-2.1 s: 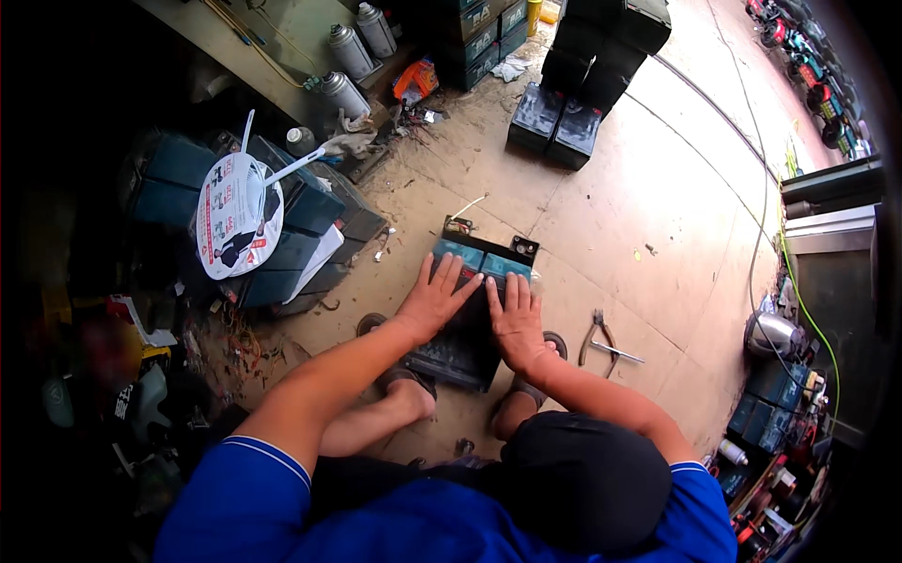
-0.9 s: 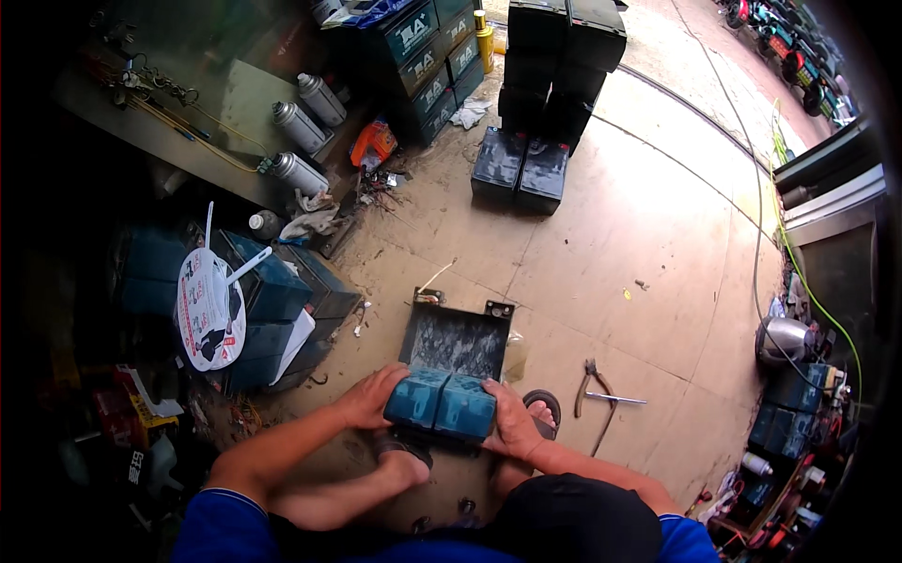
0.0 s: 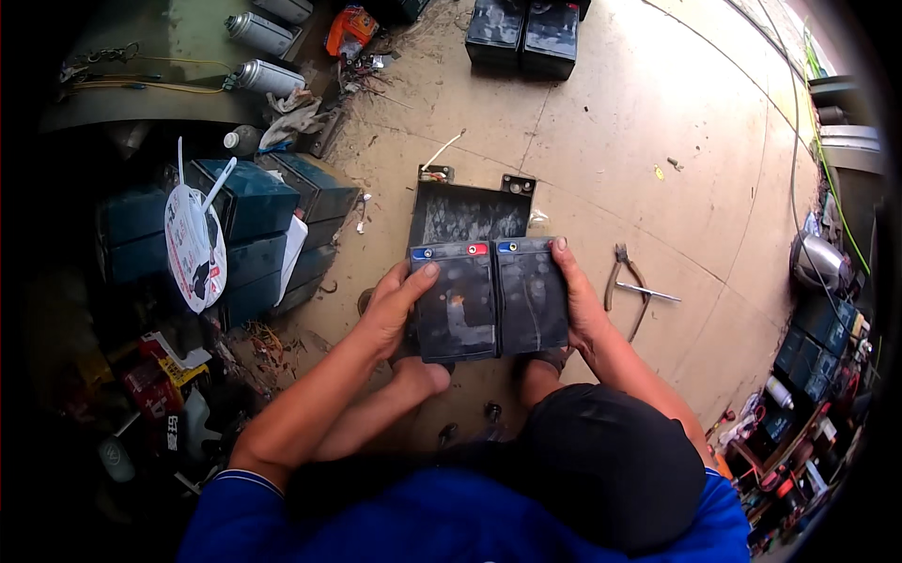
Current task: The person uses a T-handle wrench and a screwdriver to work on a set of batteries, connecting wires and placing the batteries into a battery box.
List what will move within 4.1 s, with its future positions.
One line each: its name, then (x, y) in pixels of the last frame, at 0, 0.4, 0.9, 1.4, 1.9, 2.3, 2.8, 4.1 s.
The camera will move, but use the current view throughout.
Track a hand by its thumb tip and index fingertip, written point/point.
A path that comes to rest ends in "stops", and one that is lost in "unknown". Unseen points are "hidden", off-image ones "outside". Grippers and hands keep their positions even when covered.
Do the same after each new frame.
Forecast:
pair of joined teal batteries with black tops: (490, 298) (490, 313) (507, 292) (522, 254) (520, 251) stops
left hand: (432, 262)/(449, 264) (441, 283)/(451, 284) (463, 259)/(464, 259) (476, 212)/(479, 223) (477, 209)/(484, 218) (475, 209)/(479, 218) stops
right hand: (560, 241)/(521, 254) (550, 256)/(521, 272) (572, 241)/(539, 251) (582, 202)/(553, 216) stops

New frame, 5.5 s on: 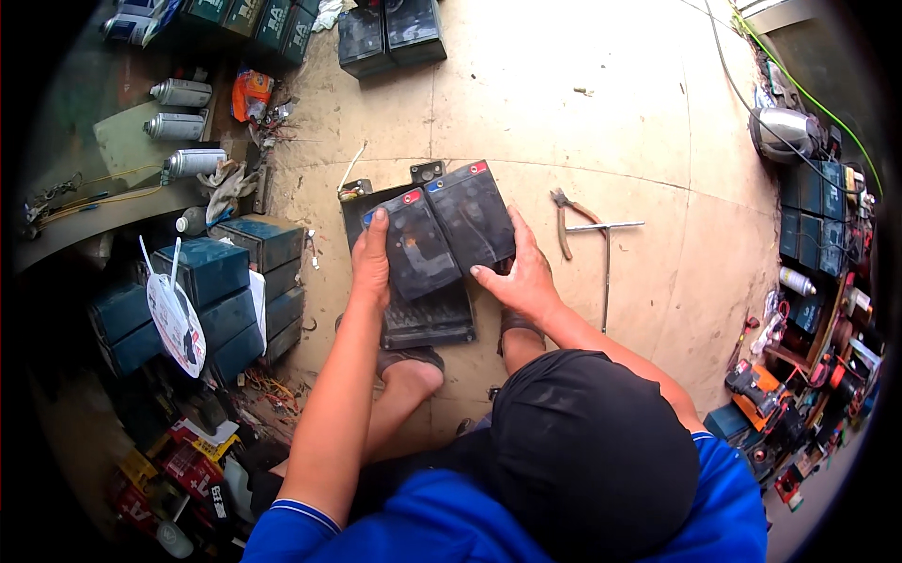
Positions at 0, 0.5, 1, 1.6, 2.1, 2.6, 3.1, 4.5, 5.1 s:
right hand: (481, 267)/(517, 206) (489, 264)/(514, 209) (495, 273)/(526, 218) (586, 405)/(568, 391) (496, 507)/(410, 434) outside/(380, 467) (484, 276)/(530, 219) (497, 262)/(510, 209) (479, 210)/(475, 191)

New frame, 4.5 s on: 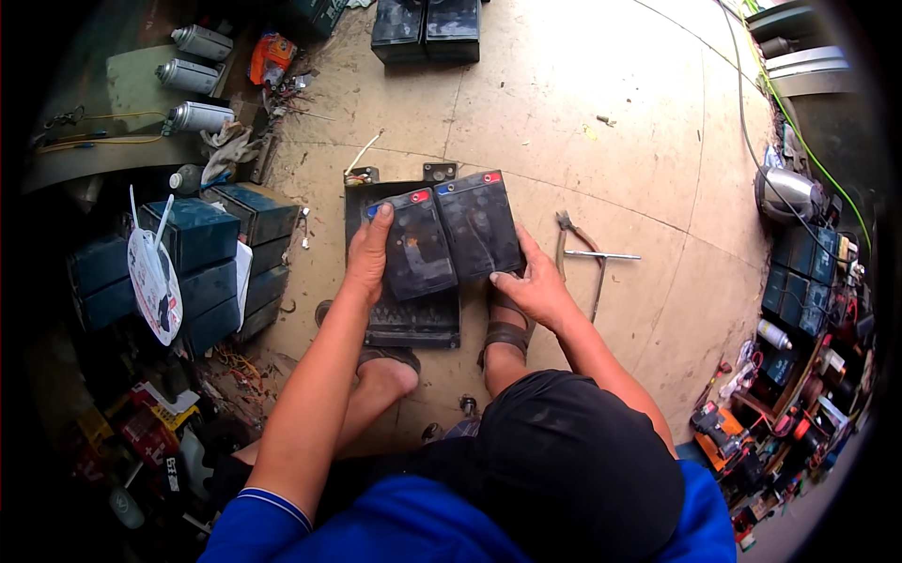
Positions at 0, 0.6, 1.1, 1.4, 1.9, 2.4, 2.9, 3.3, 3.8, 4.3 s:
pair of joined teal batteries with black tops: (447, 234) (443, 236) (434, 132) (426, 20) outside stops
black plastic battery box with wires: (404, 304) (404, 304) (404, 304) (404, 304) (404, 304) (408, 262) (394, 267) (382, 289) (349, 435) outside
brown-handled pliers: (569, 236) (569, 236) (569, 236) (569, 236) (569, 236) (565, 238) (565, 241) (563, 237) (531, 273) outside
left hand: (385, 204)/(406, 213) (386, 211)/(402, 217) (370, 104)/(404, 121) (371, 1)/(393, 12) (370, 60)/(346, 52) (374, 241)/(360, 236) (356, 178)/(350, 171) (332, 193)/(329, 186) (302, 235)/(299, 222) (178, 357)/(180, 344)
right hand: (497, 275)/(516, 224) (488, 220)/(484, 200) (493, 110)/(477, 119) outside/(460, 15) (501, 51)/(531, 41) (573, 265)/(593, 235) (581, 250)/(587, 230) (583, 231)/(584, 223) (522, 222)/(536, 169) (401, 470)/(268, 232)

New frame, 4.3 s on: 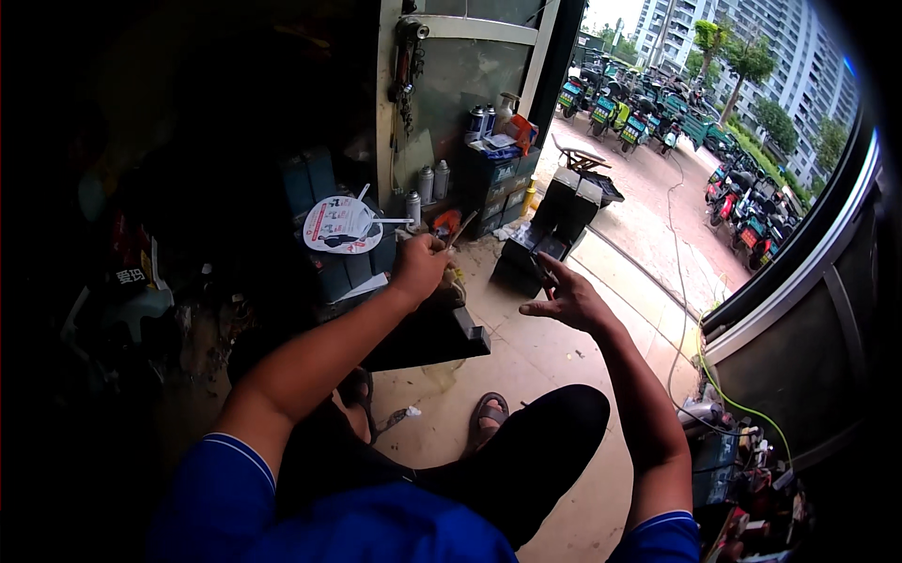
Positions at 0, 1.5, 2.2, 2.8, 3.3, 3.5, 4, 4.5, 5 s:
black plastic battery box with wires: (430, 331) (427, 314) (445, 334) stops
brown-handled pliers: (547, 277) hidden (501, 230) (425, 250) (435, 246) stops
left hand: (452, 250)/(447, 251) (436, 278)/(420, 225) (422, 282)/(417, 260) (418, 284)/(414, 255) (426, 285)/(419, 260) stops
right hand: (524, 312)/(543, 253) (501, 263)/(495, 249) (509, 249)/(496, 244) (446, 288)/(431, 286) (454, 288)/(462, 259) (450, 285)/(461, 256) (445, 279)/(458, 258) (447, 276)/(454, 267) (446, 275)/(454, 273)

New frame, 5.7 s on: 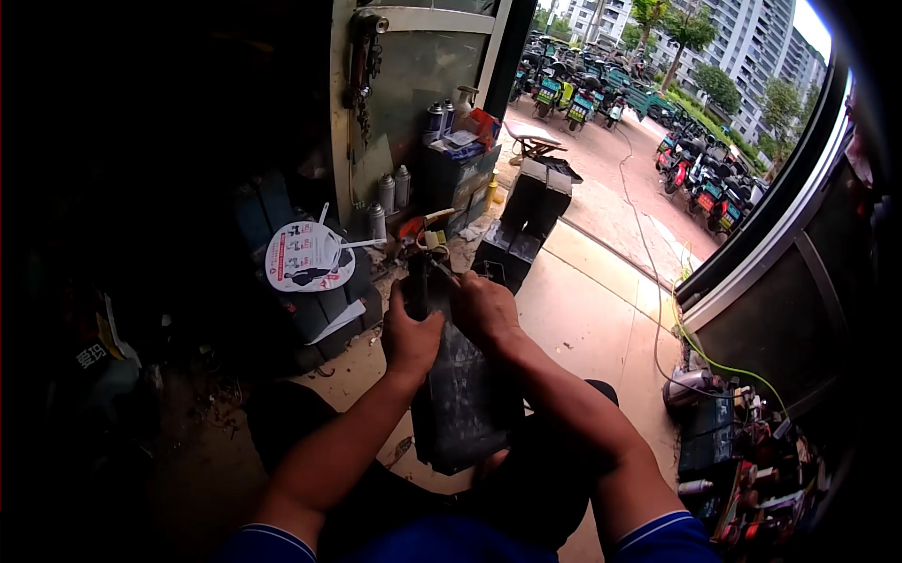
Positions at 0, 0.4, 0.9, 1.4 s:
brown-handled pliers: (448, 274) (431, 279) (429, 283) (436, 290)
left hand: (438, 308)/(412, 279) (417, 318)/(389, 285) stops
right hand: (451, 281)/(464, 289) (437, 287)/(449, 299) (434, 287)/(447, 300) (439, 295)/(453, 306)

